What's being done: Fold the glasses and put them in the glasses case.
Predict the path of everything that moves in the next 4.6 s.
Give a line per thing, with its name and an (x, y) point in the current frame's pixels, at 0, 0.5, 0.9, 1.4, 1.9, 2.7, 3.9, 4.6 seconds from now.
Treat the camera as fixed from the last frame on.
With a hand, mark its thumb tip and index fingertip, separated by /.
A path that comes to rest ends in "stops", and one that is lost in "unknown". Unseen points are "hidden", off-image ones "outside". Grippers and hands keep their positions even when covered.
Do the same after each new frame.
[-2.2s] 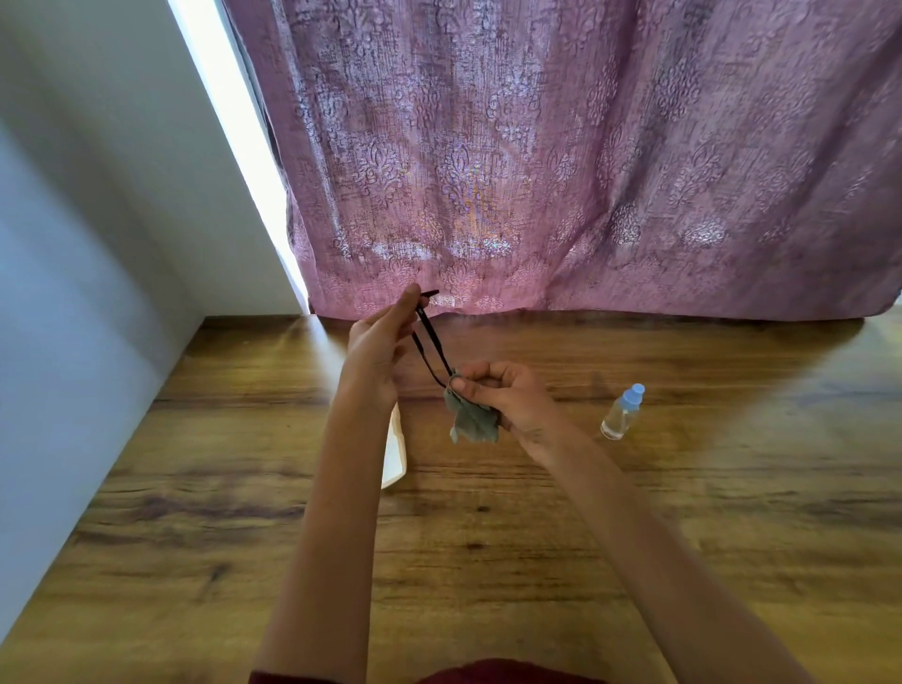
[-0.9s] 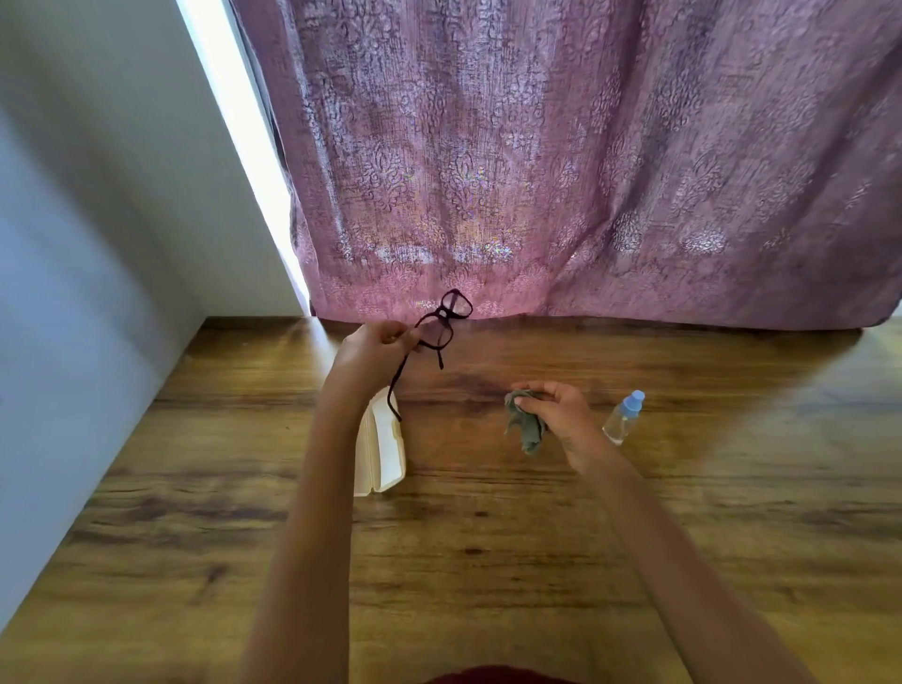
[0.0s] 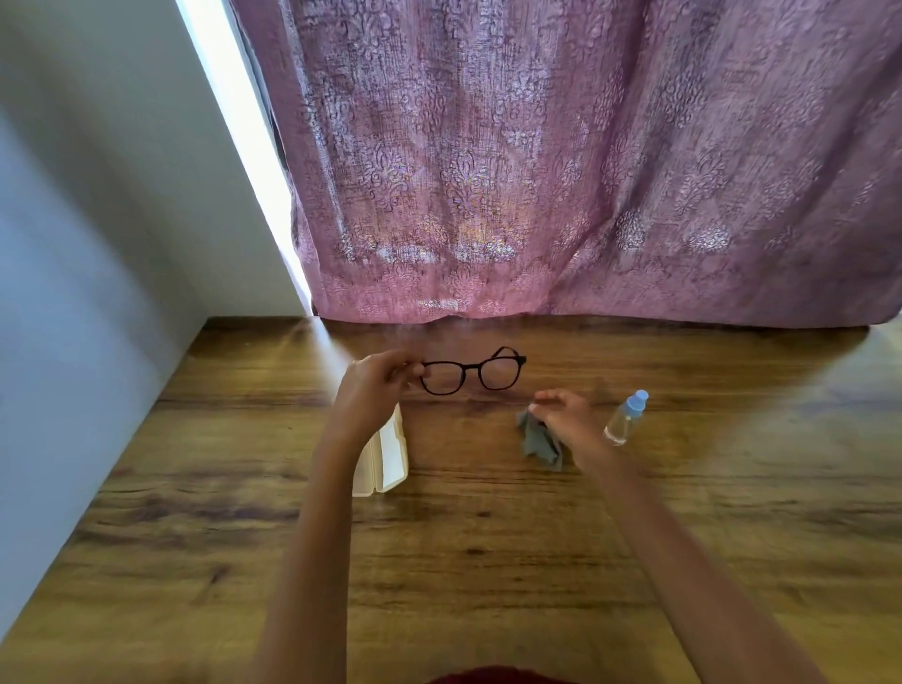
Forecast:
black-framed glasses: (471, 372) (470, 391) (457, 400) (447, 409) (447, 407) (432, 417) (400, 439) (411, 451)
translucent plastic glasses case: (382, 450) (382, 450) (382, 450) (382, 450) (382, 450) (382, 450) (400, 443) (427, 440)
left hand: (414, 368)/(423, 366) (429, 380)/(433, 373) (415, 379)/(412, 378) (409, 380)/(407, 377) (420, 389)/(420, 386) (406, 408)/(408, 412) (384, 417)/(381, 409) (421, 414)/(421, 401)
right hand: (531, 403)/(532, 396) (512, 372)/(516, 365) (510, 377)/(512, 368) (490, 395)/(487, 391) (496, 392)/(496, 387) (492, 398)/(481, 389) (476, 389)/(477, 389) (472, 417)/(474, 421)

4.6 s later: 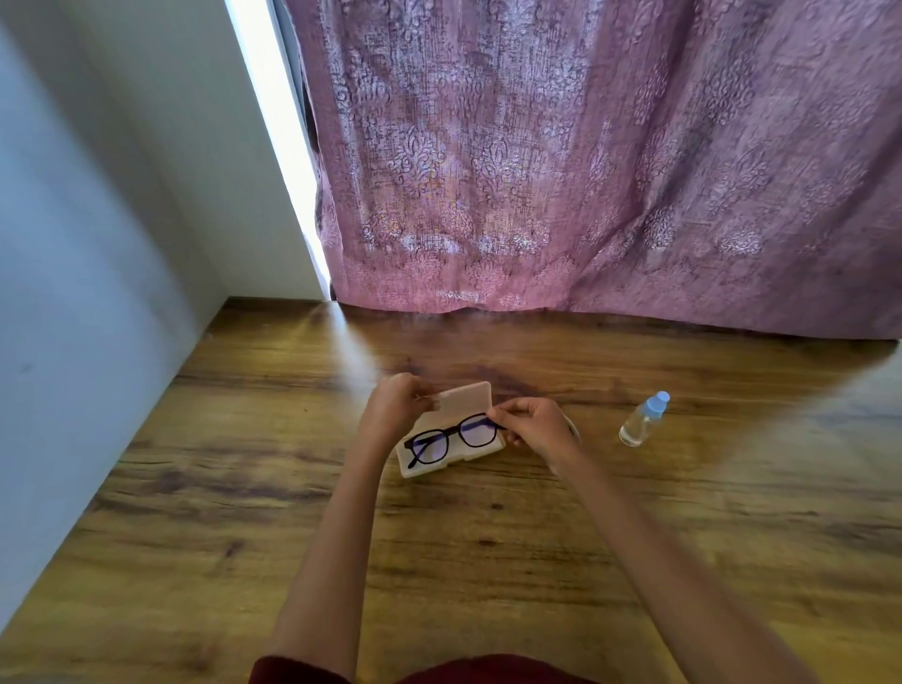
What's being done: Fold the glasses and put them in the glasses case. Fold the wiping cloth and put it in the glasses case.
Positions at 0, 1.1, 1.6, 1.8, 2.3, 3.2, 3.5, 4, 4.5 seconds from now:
gray-green wiping cloth: (571, 429) (571, 429) (571, 429) (559, 433) (546, 393) (554, 383) (546, 382) (533, 394) (533, 386)
left hand: (438, 403)/(438, 391) (439, 404)/(438, 377) (441, 393)/(438, 380) (439, 380)/(435, 367) (528, 368)/(520, 392) (530, 377)/(511, 360) (524, 387)/(497, 339) (516, 382)/(490, 336) (490, 369)/(496, 321)
right hand: (488, 410)/(490, 413) (518, 398)/(522, 401) (563, 406)/(563, 403) (561, 413)/(560, 414) (540, 377)/(544, 362) (545, 375)/(545, 348) (543, 382)/(549, 345) (534, 388)/(533, 383) (537, 378)/(530, 373)

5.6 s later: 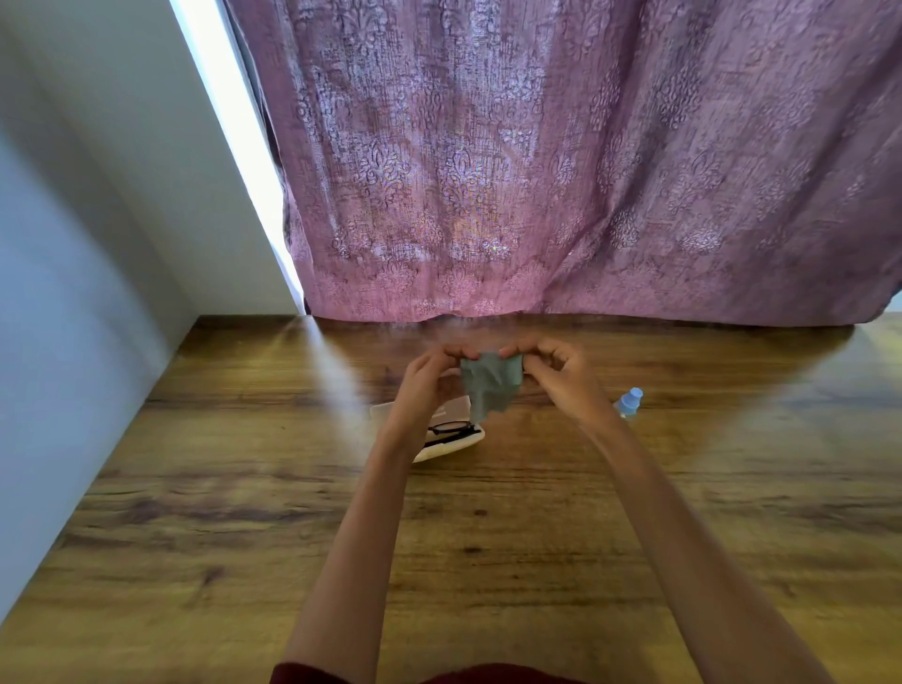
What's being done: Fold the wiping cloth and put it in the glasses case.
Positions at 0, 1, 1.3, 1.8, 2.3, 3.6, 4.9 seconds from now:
gray-green wiping cloth: (490, 381) (481, 368) (479, 367) (483, 368) (483, 359) (455, 389) (413, 450)
translucent plastic glasses case: (435, 426) (435, 426) (435, 426) (435, 426) (435, 426) (435, 426) (418, 436)
left hand: (457, 357)/(479, 359) (465, 365)/(465, 336) (452, 361)/(456, 335) (459, 363)/(474, 358) (455, 349)/(469, 342) (446, 379)/(444, 385) (417, 435)/(394, 444)
right hand: (517, 359)/(503, 355) (502, 367)/(503, 348) (505, 362)/(501, 344) (508, 367)/(500, 338) (509, 359)/(499, 340) (472, 375)/(480, 372) (439, 431)/(458, 424)

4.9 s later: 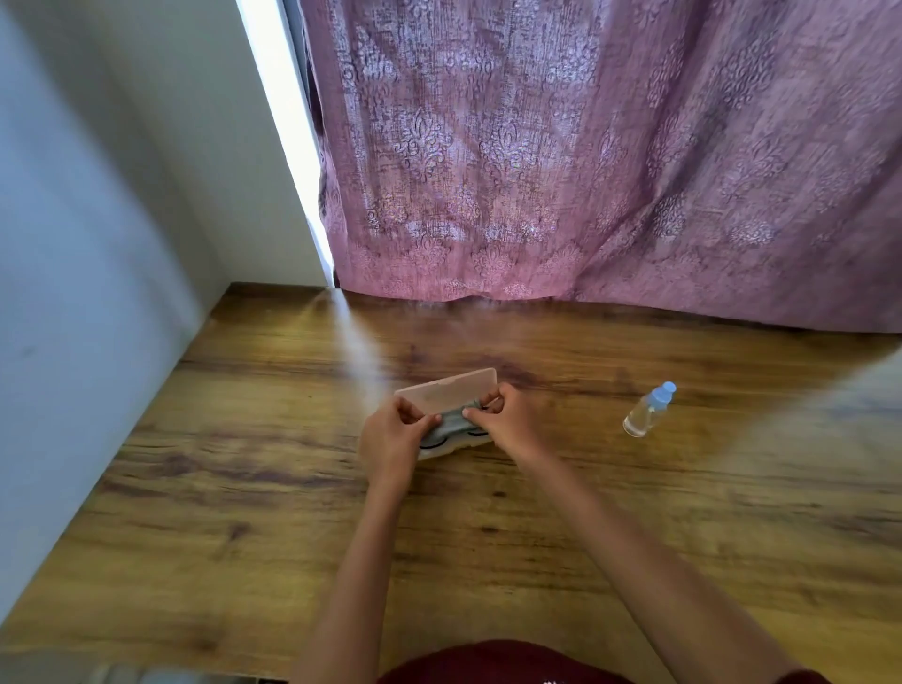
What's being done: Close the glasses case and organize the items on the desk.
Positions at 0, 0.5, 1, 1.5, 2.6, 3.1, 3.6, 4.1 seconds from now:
gray-green wiping cloth: (452, 422) (481, 419) (481, 419) (481, 419) hidden hidden hidden hidden
translucent plastic glasses case: (450, 412) (456, 412) (492, 400) (496, 397) (493, 398) (498, 387) stops
left hand: (442, 412)/(418, 420) (407, 391)/(409, 401) (443, 361)/(449, 381) (451, 358)/(451, 378) (448, 411)/(443, 378) (465, 393)/(453, 375) (475, 378)/(467, 384) (475, 382)/(465, 387)
right hand: (462, 411)/(482, 406) (506, 376)/(508, 390) (547, 361)/(532, 381) (544, 368)/(537, 375) (531, 398)/(534, 382) (523, 388)/(537, 366) (522, 386)/(531, 382) (522, 390)/(529, 383)

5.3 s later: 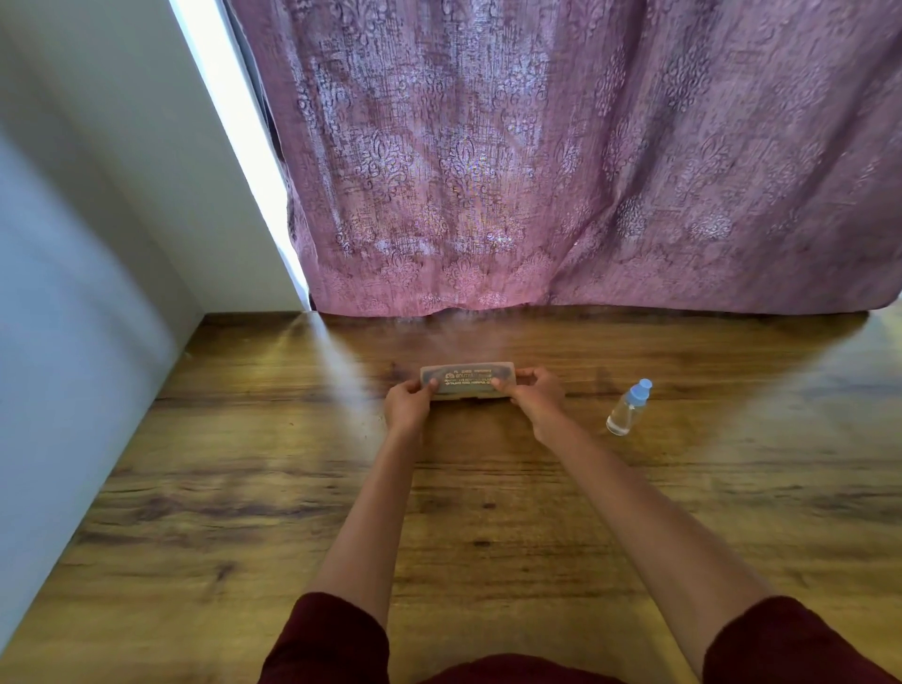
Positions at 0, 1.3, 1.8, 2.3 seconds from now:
small clear spray bottle with blue top: (629, 408) (629, 408) (607, 396) (538, 369)
left hand: (435, 377)/(426, 382) (434, 391)/(407, 374) (428, 398)/(418, 375) (425, 396)/(421, 381)
right hand: (493, 381)/(514, 376) (606, 393)/(645, 371) (598, 396)/(611, 381) (527, 370)/(545, 341)

